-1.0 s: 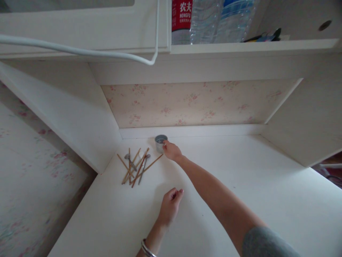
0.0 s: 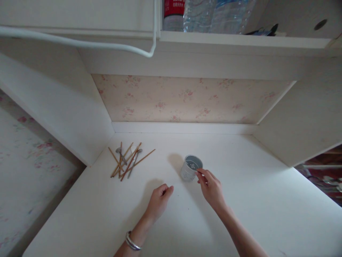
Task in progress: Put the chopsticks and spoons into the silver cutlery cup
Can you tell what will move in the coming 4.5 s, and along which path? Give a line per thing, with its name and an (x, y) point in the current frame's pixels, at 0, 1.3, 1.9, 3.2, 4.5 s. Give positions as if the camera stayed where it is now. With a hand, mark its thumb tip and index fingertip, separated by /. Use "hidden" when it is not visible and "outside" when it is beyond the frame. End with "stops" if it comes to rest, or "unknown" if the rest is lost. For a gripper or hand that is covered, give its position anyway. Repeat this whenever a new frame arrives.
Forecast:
silver cutlery cup: (191, 168) (191, 169) (191, 169) (189, 178) (188, 179)
wooden chopstick: (116, 159) (126, 162) (132, 177) (134, 189) (131, 189)
wooden chopstick: (131, 162) (141, 162) (150, 177) (148, 185) (148, 185)
wooden chopstick: (120, 160) (134, 161) (141, 170) (139, 178) (139, 178)
wooden chopstick: (122, 160) (134, 160) (143, 170) (140, 179) (140, 179)
wooden chopstick: (139, 163) (147, 164) (155, 182) (150, 193) (150, 193)
white ceramic spoon: (132, 151) (141, 155) (149, 167) stops
short round metal spoon: (122, 156) (133, 161) (139, 176) (146, 192) (146, 192)
long metal spoon: (134, 163) (145, 161) (155, 179) (152, 189) (152, 189)
left hand: (173, 186)/(166, 196) (144, 171)/(143, 164) (151, 191)/(152, 181) (135, 185)/(134, 191) (133, 184)/(133, 191)
right hand: (198, 174)/(195, 171) (200, 186)/(197, 185) (198, 187)/(196, 188) (183, 186)/(192, 172) (188, 192)/(196, 178)

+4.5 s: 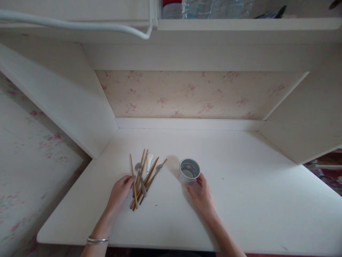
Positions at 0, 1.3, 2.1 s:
wooden chopstick: (134, 181) (151, 163) (184, 155)
left hand: (135, 176)/(135, 182) (153, 163)/(152, 161) (185, 160)/(186, 158)
right hand: (189, 185)/(197, 172) (183, 183)/(189, 171) (184, 185)/(190, 172)

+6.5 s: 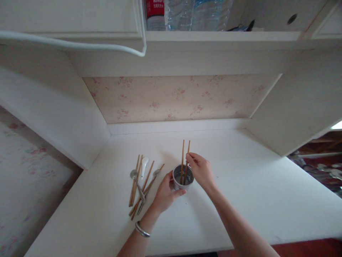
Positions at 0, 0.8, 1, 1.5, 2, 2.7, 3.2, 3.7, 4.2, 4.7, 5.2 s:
wooden chopstick: (134, 180) (134, 180) (134, 180) (134, 180) (134, 180) (137, 175) (130, 169) (130, 167) (158, 150) (174, 149) (180, 160)
short round metal spoon: (138, 186) (138, 186) (138, 186) (138, 186) (138, 186) (140, 181) (138, 176) (137, 178) stops
left hand: (187, 192)/(180, 172) (187, 193)/(179, 172) (187, 193)/(179, 172) (188, 191)/(182, 172) (135, 183)/(136, 185) (136, 180)/(136, 178) (126, 180)/(130, 170) (128, 177)/(131, 166) (163, 158)/(160, 155) (177, 151)/(178, 149) (183, 163)/(185, 165)
right hand: (188, 155)/(185, 157) (183, 156)/(181, 164) (183, 156)/(180, 164) (178, 188)/(190, 163) (178, 188)/(184, 169) stops

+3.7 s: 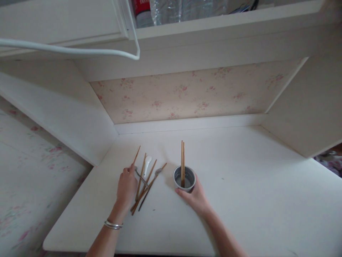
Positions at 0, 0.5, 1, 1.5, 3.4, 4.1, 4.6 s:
wooden chopstick: (133, 166) (154, 150) (171, 149) (179, 160) (186, 160) stops
wooden chopstick: (146, 183) (146, 183) (146, 183) (146, 183) (146, 183) (147, 184) (153, 161)
left hand: (131, 175)/(134, 165) (158, 158)/(157, 155) (174, 151)/(176, 148) (181, 163)/(185, 165) (181, 184)/(173, 180) (190, 193)/(182, 171) (183, 186)/(181, 172)
right hand: (177, 189)/(185, 169) (177, 189)/(185, 169) (177, 190)/(185, 169) (177, 189)/(185, 168) (151, 187)/(151, 191) (147, 175)/(152, 173) (153, 156)/(154, 158)

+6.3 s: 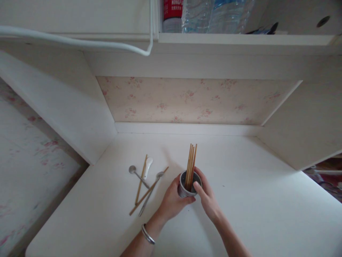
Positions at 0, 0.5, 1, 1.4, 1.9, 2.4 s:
wooden chopstick: (141, 179) (141, 179) (142, 177) (141, 175) (158, 182) (173, 158)
left hand: (196, 199)/(190, 174) (171, 190)/(170, 184) (141, 183)/(140, 185) (140, 180)/(142, 183) (160, 184)/(159, 189) (180, 168)/(176, 158)
right hand: (194, 181)/(194, 168) (183, 193)/(191, 176) stops

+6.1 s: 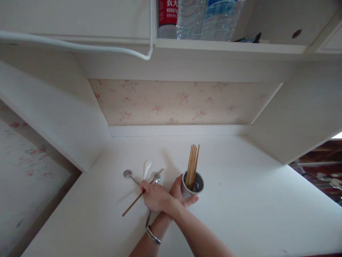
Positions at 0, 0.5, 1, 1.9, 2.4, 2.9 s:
wooden chopstick: (143, 192) (142, 192) (189, 172) (198, 163) (193, 165) (194, 166)
left hand: (198, 200)/(189, 176) (199, 199)/(183, 174) (192, 188)/(189, 176) (196, 196)/(190, 174) (196, 196)/(191, 173) (167, 189)/(165, 184)
right hand: (148, 196)/(141, 192) (138, 186)/(140, 191) (191, 175)/(190, 159) (198, 162)/(194, 163) (193, 176)/(194, 164) (184, 190)/(191, 173)

